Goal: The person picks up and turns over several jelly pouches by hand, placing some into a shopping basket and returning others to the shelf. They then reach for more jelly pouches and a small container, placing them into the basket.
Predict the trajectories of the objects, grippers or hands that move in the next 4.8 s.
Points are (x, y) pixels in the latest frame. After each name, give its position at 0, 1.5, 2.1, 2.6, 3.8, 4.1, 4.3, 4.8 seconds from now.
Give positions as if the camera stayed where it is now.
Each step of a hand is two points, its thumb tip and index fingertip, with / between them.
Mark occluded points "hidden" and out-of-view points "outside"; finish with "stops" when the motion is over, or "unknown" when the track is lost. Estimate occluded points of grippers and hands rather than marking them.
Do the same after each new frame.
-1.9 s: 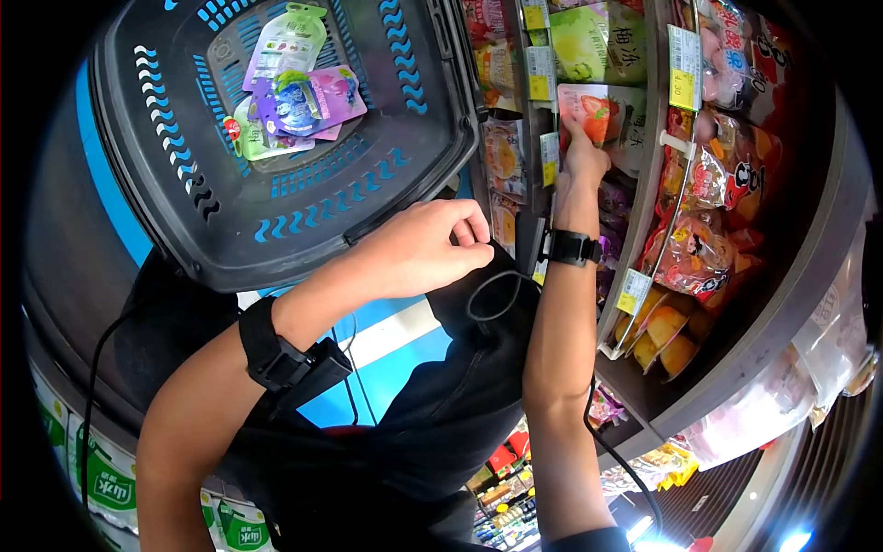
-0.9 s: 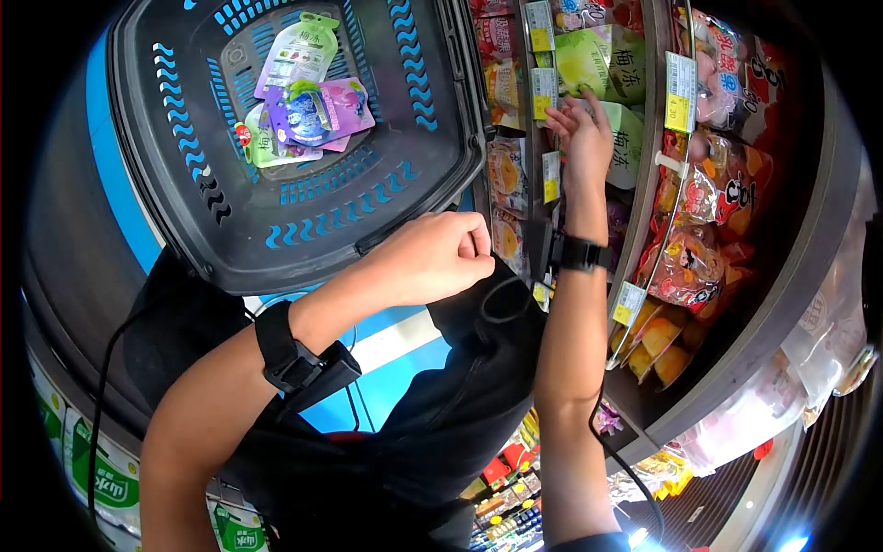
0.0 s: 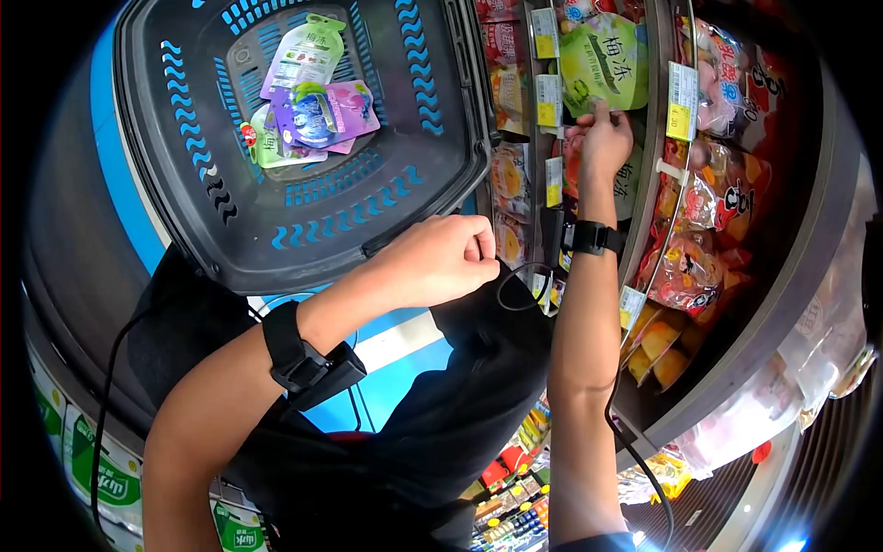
peach jelly pouch: (620, 172) (600, 166) (598, 153) (597, 145) stops
bunch of purple and green jelly pouches: (317, 106) (317, 106) (317, 106) (317, 106) (306, 87) (318, 72) (317, 75) (281, 70)
left hand: (485, 270)/(479, 262) (480, 269)/(475, 264) (478, 270)/(474, 265) (473, 254)/(463, 254) (305, 19)/(302, 76) (329, 27)/(320, 73) (325, 25)/(312, 64) (328, 27)/(338, 55)
right hand: (602, 101)/(597, 106) (580, 189)/(577, 186) (594, 159)/(587, 159) (591, 167)/(582, 170) (280, 83)/(284, 75) (307, 29)/(315, 25) (306, 31)/(315, 29) (291, 95)/(288, 87)

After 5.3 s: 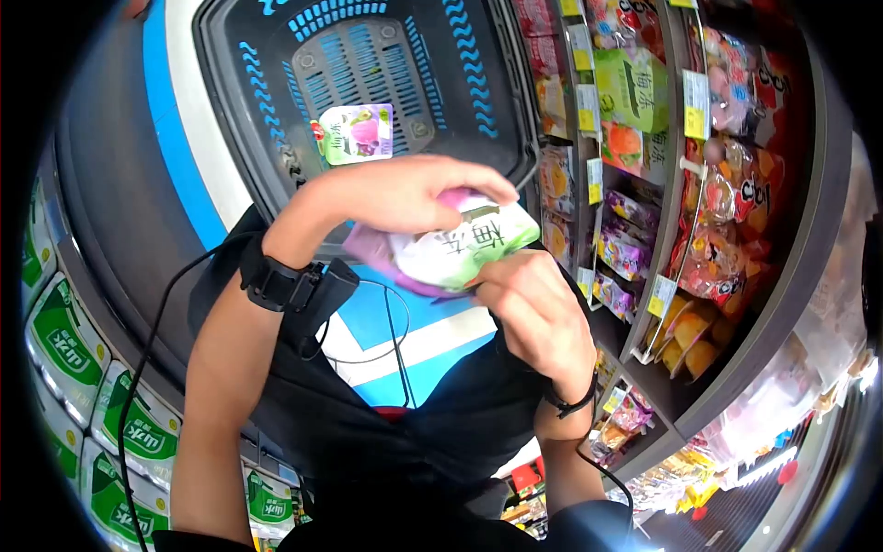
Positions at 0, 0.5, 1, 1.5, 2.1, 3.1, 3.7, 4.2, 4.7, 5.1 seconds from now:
bunch of purple and green jelly pouches: (444, 248) (472, 270) (490, 187) (509, 191) (509, 194) (490, 173) (484, 175) (487, 178) (493, 175) (504, 173)
left hand: (460, 221)/(510, 197) (495, 229)/(490, 214) (459, 75)/(452, 81) (511, 167)/(502, 162) (513, 166)/(513, 144) (472, 105)/(456, 94) (456, 101)/(452, 101) (458, 107)/(442, 136) (452, 110)/(461, 119) (448, 133)/(458, 138)
right hand: (492, 311)/(490, 296) (539, 349)/(541, 333) (554, 324)/(557, 308) (567, 203)/(580, 198) (570, 196)/(660, 154) (564, 159)/(550, 152) (547, 162)/(547, 157) (562, 161)/(538, 168) (557, 154)/(541, 161) (566, 158)/(551, 160)

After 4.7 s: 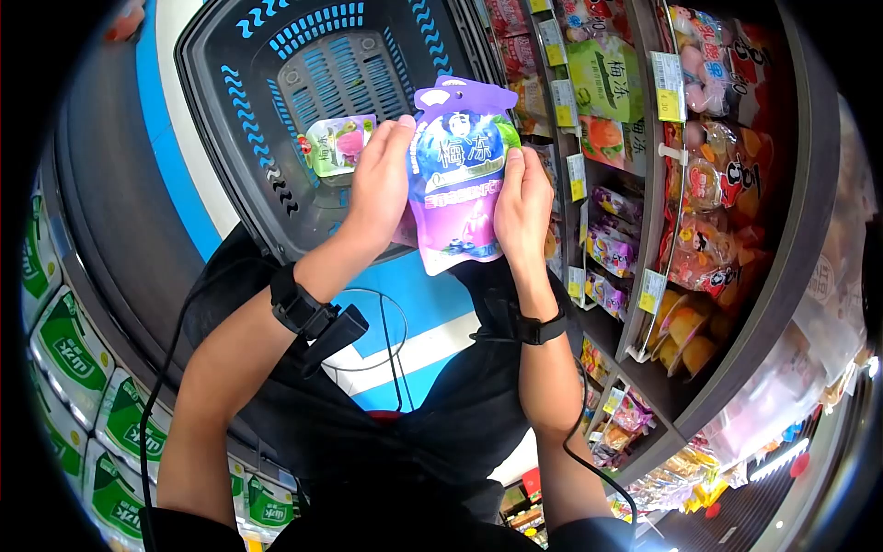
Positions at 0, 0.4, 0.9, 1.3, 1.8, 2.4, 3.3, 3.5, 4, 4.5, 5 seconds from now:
bunch of purple and green jelly pouches: (458, 177) (470, 174) (467, 173) (461, 170) (469, 171) (472, 174) (480, 171) (484, 174) (506, 207) (538, 207) (575, 213)
left hand: (405, 116)/(419, 124) (406, 139)/(418, 143) (414, 154)/(411, 161) (403, 153)/(403, 160) (438, 144)/(427, 158) (450, 145)/(426, 143) (460, 165)/(454, 160) (466, 171)/(462, 154) (484, 176)/(489, 153) (524, 188)/(523, 168) (589, 195)/(570, 165)
right hand: (519, 150)/(506, 158) (531, 153)/(519, 157) (528, 153)/(525, 139) (521, 154)/(514, 143) (525, 157)/(517, 155) (521, 148)/(510, 149) (518, 162)/(531, 153) (512, 168)/(521, 158) (564, 197)/(578, 193) (590, 231)/(556, 196) (590, 223)/(581, 210)

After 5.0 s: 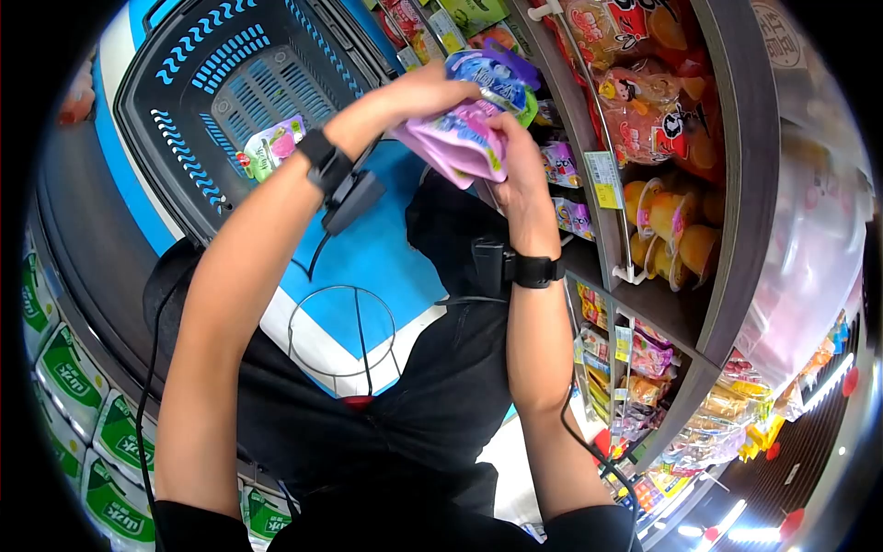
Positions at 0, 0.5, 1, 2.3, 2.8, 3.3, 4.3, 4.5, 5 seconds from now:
bunch of purple and green jelly pouches: (472, 117) (507, 91) (521, 82) (519, 66) (516, 56) (519, 69) (511, 62) stops
left hand: (475, 90)/(457, 77) (519, 63)/(512, 35) (527, 33)/(528, 24) (486, 85)/(487, 77) (495, 81)/(495, 67) (497, 52)/(499, 26) (472, 54)/(464, 49) (316, 108)/(307, 109) (183, 104)/(177, 129)
right hand: (489, 119)/(477, 112) (533, 83)/(524, 76) (521, 74)/(528, 74) (540, 81)/(542, 97) (525, 83)/(528, 97) (521, 104)/(533, 111) (516, 89)/(519, 113) (469, 90)/(470, 121) (237, 112)/(244, 113)

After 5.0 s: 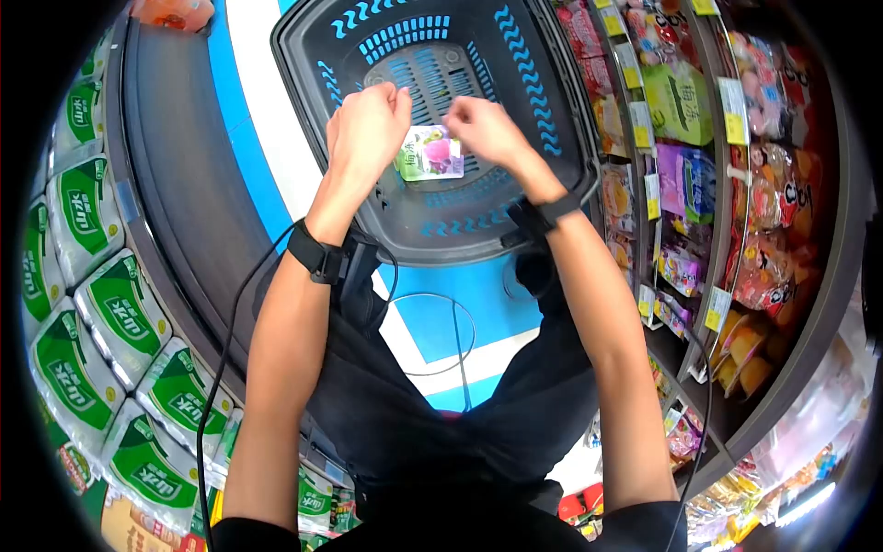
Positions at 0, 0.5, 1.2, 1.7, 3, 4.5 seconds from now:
bunch of purple and green jelly pouches: (686, 182) (686, 182) (686, 182) (686, 182) (681, 166) (679, 157)
green and white grape jelly pouch: (429, 153) (448, 135) (454, 101) (613, 242) (610, 202) (611, 203)
left hand: (406, 90)/(385, 114) (398, 83)/(383, 101) (454, 129)/(446, 67) (577, 253)/(562, 245) (589, 202)/(582, 191) (591, 207)/(586, 194)
right hand: (448, 122)/(451, 124) (394, 148)/(395, 144) (482, 115)/(482, 114) (730, 267)/(716, 251) (669, 193)/(667, 201) (676, 174)/(670, 186)

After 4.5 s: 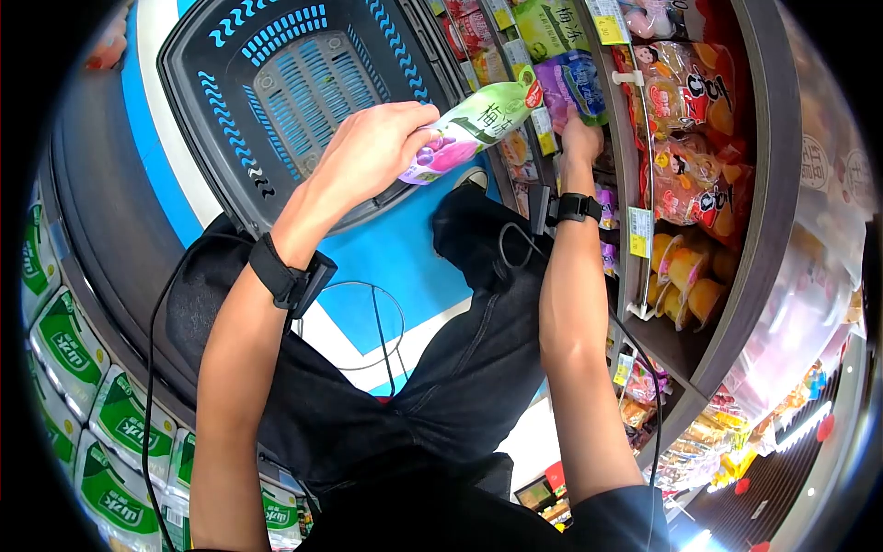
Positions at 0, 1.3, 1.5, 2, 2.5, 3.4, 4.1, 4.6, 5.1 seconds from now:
green plum jelly pouch: (552, 25) (552, 25) (552, 25) (552, 25) (552, 25) (552, 25) (552, 25) (552, 25) (536, 12)
bunch of purple and green jelly pouches: (571, 90) (569, 87) (568, 85) (577, 92) (577, 92) (577, 92) (570, 58) (555, 86) (561, 75)
green and white grape jelly pouch: (469, 130) (467, 130) (467, 130) (468, 92) (533, 117) (581, 109) (573, 98) stops
left hand: (433, 133)/(429, 123) (432, 134)/(429, 122) (433, 133)/(429, 122) (430, 103)/(424, 98) (463, 130)/(454, 116) (458, 146)/(454, 139) (541, 64)/(549, 57) (559, 68)/(566, 61) (570, 20)/outside
right hand: (567, 104)/(564, 118) (567, 105)/(561, 129) (571, 93)/(570, 102) (522, 123)/(510, 119) (549, 132)/(536, 133) (599, 122)/(598, 114) (579, 112)/(576, 111) (582, 105)/(584, 106) (568, 113)/(582, 112)

